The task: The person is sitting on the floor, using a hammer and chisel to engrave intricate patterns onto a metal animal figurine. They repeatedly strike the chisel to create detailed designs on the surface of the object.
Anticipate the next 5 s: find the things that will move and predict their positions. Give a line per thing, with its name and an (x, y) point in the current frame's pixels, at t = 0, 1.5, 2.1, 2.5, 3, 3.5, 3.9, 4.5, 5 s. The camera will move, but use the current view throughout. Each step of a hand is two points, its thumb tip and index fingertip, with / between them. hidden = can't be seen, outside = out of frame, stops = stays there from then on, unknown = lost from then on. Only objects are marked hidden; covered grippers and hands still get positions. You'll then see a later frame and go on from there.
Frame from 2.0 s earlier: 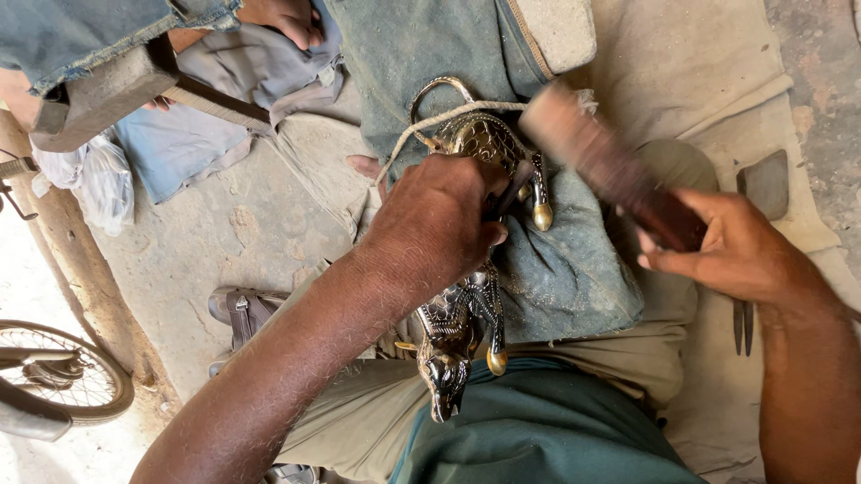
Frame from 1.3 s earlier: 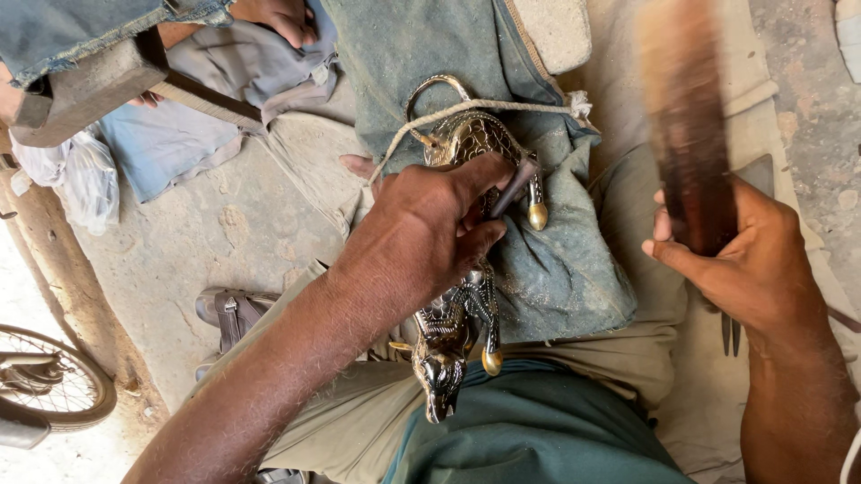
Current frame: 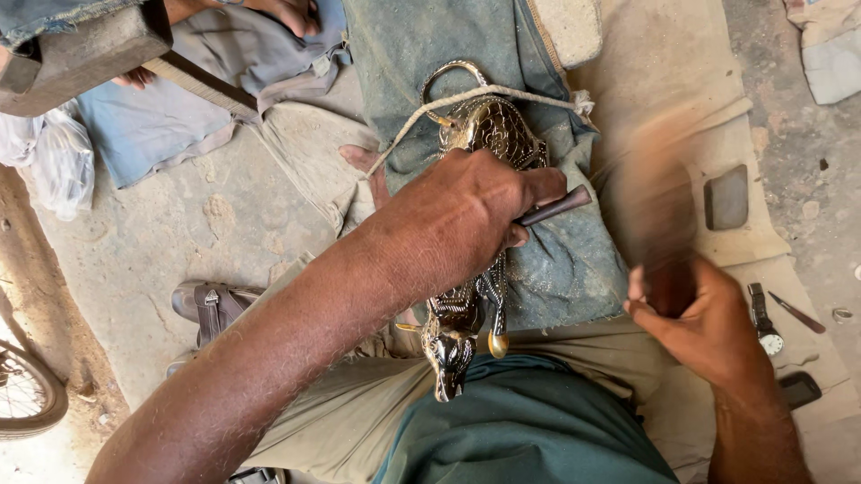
wooden mallet stick: (662, 215) (692, 255) (724, 293) (707, 237) (769, 100) (630, 105) (411, 144) (426, 97) (650, 58)
small metal chisel: (552, 208) (549, 250) (537, 278) (509, 248) (474, 210) (409, 231) (425, 233) (439, 237) (393, 152)
left hand: (527, 233)/(556, 193) (526, 267)/(573, 230) (514, 282)/(571, 259) (498, 268)/(535, 244) (480, 253)/(472, 195) (449, 241)/(352, 163) (457, 255)/(425, 225) (465, 250)/(434, 250) (431, 187)/(412, 159)
right hand: (625, 303)/(636, 270) (643, 315)/(658, 297) (651, 312)/(673, 308) (633, 299)/(648, 274) (677, 154)/(707, 117) (558, 45)/(580, 74) (538, 155)/(525, 104) (580, 187)/(571, 121) (602, 150)/(625, 104)

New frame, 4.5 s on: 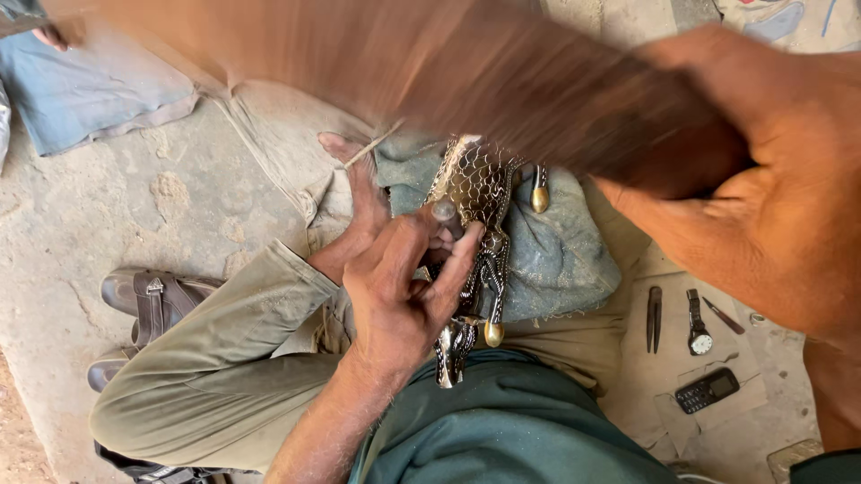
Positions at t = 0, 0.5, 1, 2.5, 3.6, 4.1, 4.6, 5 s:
wooden mallet stick: (471, 74) (652, 71) (610, 39) hidden (477, 27) (504, 67) (623, 64) (506, 87)
small metal chisel: (448, 221) (415, 130) (439, 140) (459, 149) (483, 153) (496, 155) (496, 154) (484, 155)
left hand: (471, 235)/(443, 232) (449, 169)/(432, 139) (468, 175)/(436, 159) (483, 179)/(453, 171) (494, 191)/(475, 168) (497, 195)/(488, 171) (497, 200)/(480, 180) (493, 201)/(476, 186)
right hand: (606, 173)/(610, 109) (603, 150)/(626, 110) (579, 89)/(606, 45) unknown

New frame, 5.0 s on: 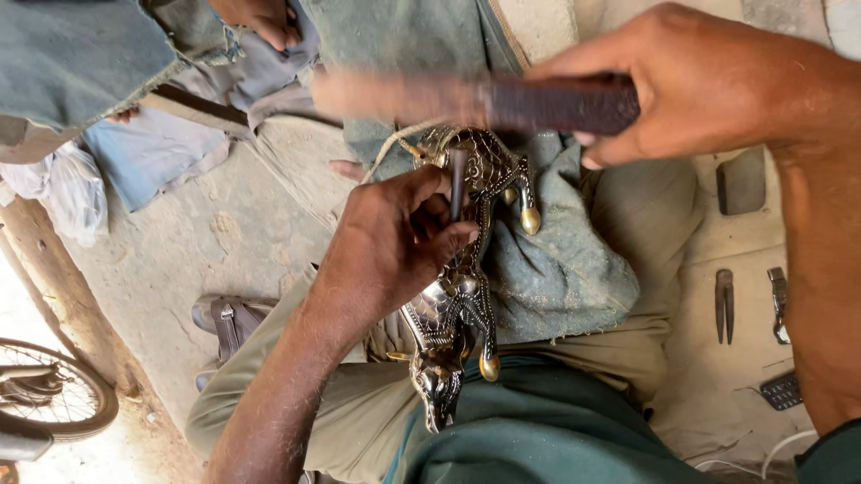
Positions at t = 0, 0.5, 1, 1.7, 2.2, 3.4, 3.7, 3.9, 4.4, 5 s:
wooden mallet stick: (478, 101) (477, 88) (648, 77) (514, 49) (730, 83) (668, 250) (656, 299) (658, 310) (631, 314) (761, 311)
small metal chisel: (456, 186) (463, 186) (424, 208) hidden hidden (530, 236) (534, 256) (532, 253) (527, 267) (527, 248)
left hand: (473, 233)/(452, 219) (476, 240)/(460, 199) (458, 252)/(445, 248) (740, 480)/(811, 446) outside/(776, 463) (499, 267)/(551, 230) (493, 277)/(553, 251) (498, 278)/(568, 251) (491, 282)/(547, 261) (498, 268)/(548, 243)
right hand: (600, 164)/(526, 97) (612, 166)/(566, 115) (586, 15)/(599, 22) (444, 78)/(474, 31) (629, 177)/(664, 123) (593, 318)/(616, 302) (585, 332)/(608, 324) (598, 336)/(631, 330) (599, 336)/(633, 341) (613, 333)/(630, 326)

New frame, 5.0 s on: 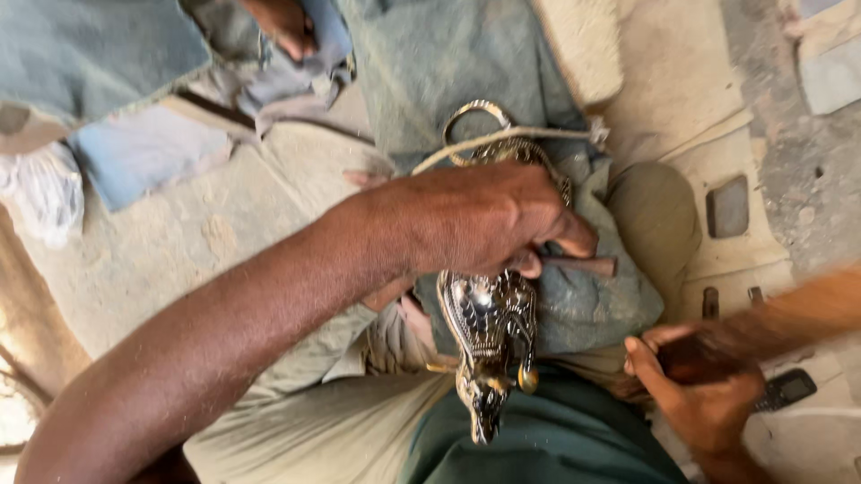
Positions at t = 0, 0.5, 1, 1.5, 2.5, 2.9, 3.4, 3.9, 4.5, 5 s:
wooden mallet stick: (767, 327) (760, 295) (784, 217) (766, 154) (579, 99) (621, 81) (699, 153) (667, 213) (540, 137) (532, 190)
small metal chisel: (576, 265) (567, 229) (550, 200) (520, 184) (485, 179) (484, 185) (450, 182) (457, 218) (440, 240) (457, 246)
left hand: (548, 283)/(594, 261) (535, 261)/(590, 218) (535, 235)/(561, 185) (503, 226)/(515, 169) (494, 223)/(480, 188) (494, 224)/(480, 192) (473, 230)/(459, 182) (471, 265)/(460, 216) (469, 273)/(436, 257) (478, 277)/(448, 237)
right hand: (627, 346)/(644, 340) (656, 330)/(669, 321) (678, 287)/(692, 266) (694, 230)/(718, 196) (653, 181)/(614, 103) (655, 164)/(629, 94) (636, 205)/(650, 133) (648, 272)/(624, 177) (653, 212)/(646, 160) (674, 221)/(619, 148)

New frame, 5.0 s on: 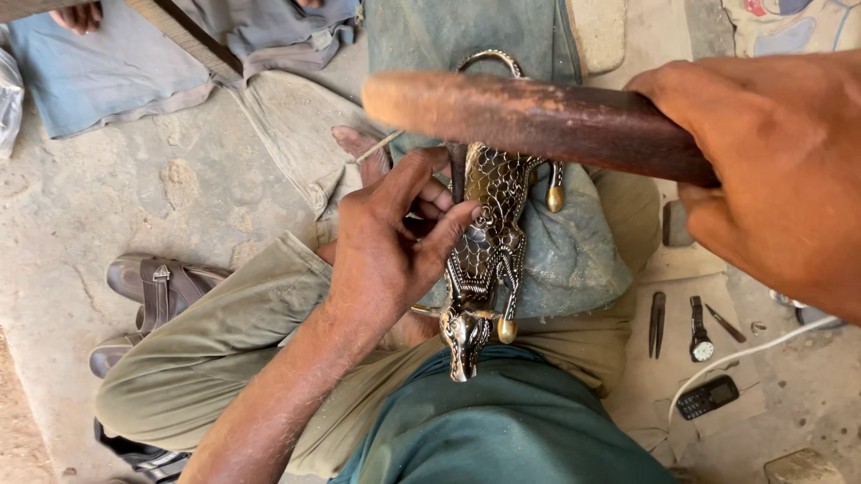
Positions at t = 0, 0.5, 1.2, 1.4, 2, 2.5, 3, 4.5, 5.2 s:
wooden mallet stick: (541, 121) (551, 117) (529, 158) (528, 388) (833, 376) (701, 28) (681, 55) (706, 101) (730, 46)
small metal chisel: (457, 175) (467, 178) (470, 192) (466, 171) (483, 174) (474, 175) (492, 189) (430, 136) (484, 124)
left hand: (473, 210)/(450, 164) (477, 220)/(461, 166) (478, 222)/(461, 183) (478, 219)/(468, 167) (483, 211)/(474, 167) (482, 219)/(471, 172) (486, 229)/(489, 174) (459, 185)/(436, 116) (484, 170)/(484, 108)
right hand: (666, 159)/(630, 81) (672, 175)/(654, 95) (648, 258)/(635, 163) (629, 431)/(589, 341) outside (671, 125)/(670, 79) (637, 152)/(624, 100) (651, 207)/(655, 169) (667, 159)/(678, 112)

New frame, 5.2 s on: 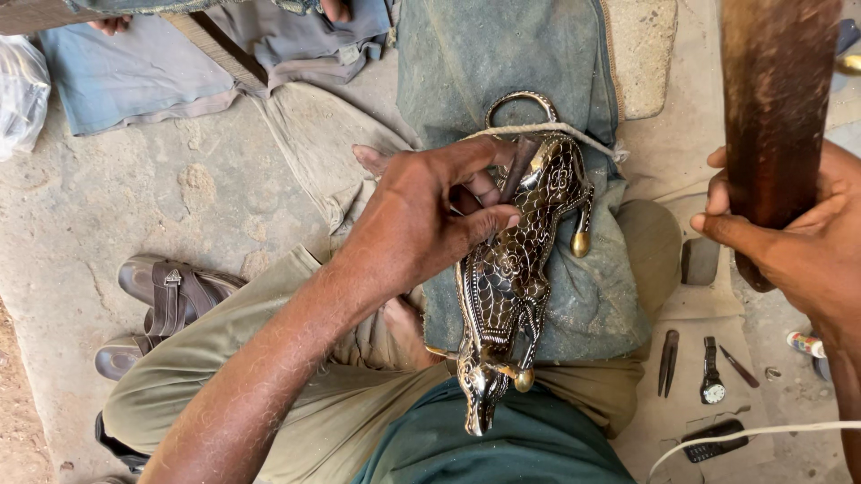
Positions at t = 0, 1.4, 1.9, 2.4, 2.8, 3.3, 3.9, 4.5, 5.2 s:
wooden mallet stick: (778, 108) (716, 110) (661, 82) (682, 83) (659, 82) (689, 74) (541, 145) (639, 73) (594, 72)
small metal chisel: (515, 172) (507, 183) (487, 187) (478, 190) (472, 193) (457, 206) (452, 238) (447, 249) (445, 265)
left hand: (513, 218)/(516, 155) (508, 233)/(501, 175) (497, 237)/(479, 180) (493, 239)/(473, 181) (490, 242)/(467, 188) (483, 242)/(453, 205) (483, 256)/(452, 247) (483, 260)/(452, 271) (483, 264)/(452, 277)
right hand: (700, 214)/(716, 168) (688, 198)/(679, 144) (663, 169)/(646, 120) (664, 151)/(632, 101) (661, 141)/(623, 100) (652, 131)/(607, 82) (675, 135)/(604, 102) (643, 107)/(596, 58) (721, 127)/(626, 103)

